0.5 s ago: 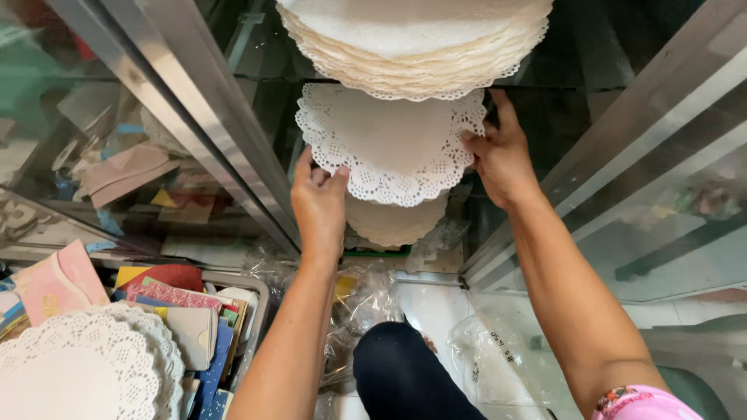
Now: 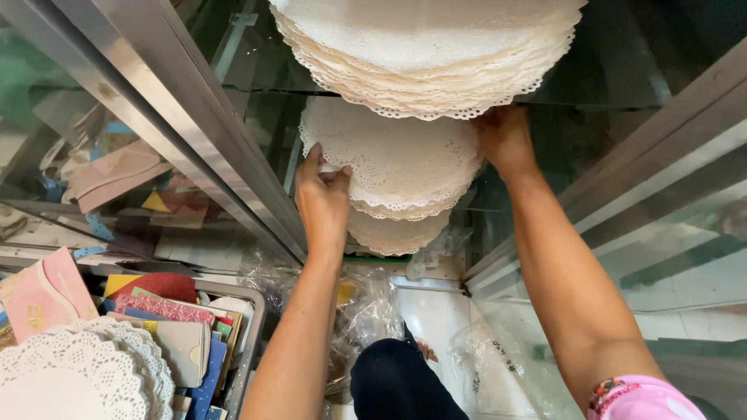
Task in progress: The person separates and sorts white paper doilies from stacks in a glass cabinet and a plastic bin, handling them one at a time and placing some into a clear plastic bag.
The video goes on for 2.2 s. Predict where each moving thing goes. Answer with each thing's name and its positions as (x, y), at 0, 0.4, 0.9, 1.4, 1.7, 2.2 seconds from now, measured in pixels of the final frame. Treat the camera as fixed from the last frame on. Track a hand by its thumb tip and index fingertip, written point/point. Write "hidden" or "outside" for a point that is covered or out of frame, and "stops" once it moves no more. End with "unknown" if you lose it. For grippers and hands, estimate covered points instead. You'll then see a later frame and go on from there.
left hand: (347, 171)/(316, 148) (361, 172)/(317, 175) (374, 176)/(329, 172) (351, 222)/(300, 199) (209, 396)/(176, 368) outside
right hand: (473, 115)/(472, 106) (478, 101)/(482, 89) (508, 94)/(517, 75) (452, 123)/(464, 88) (299, 290)/(284, 278) outside

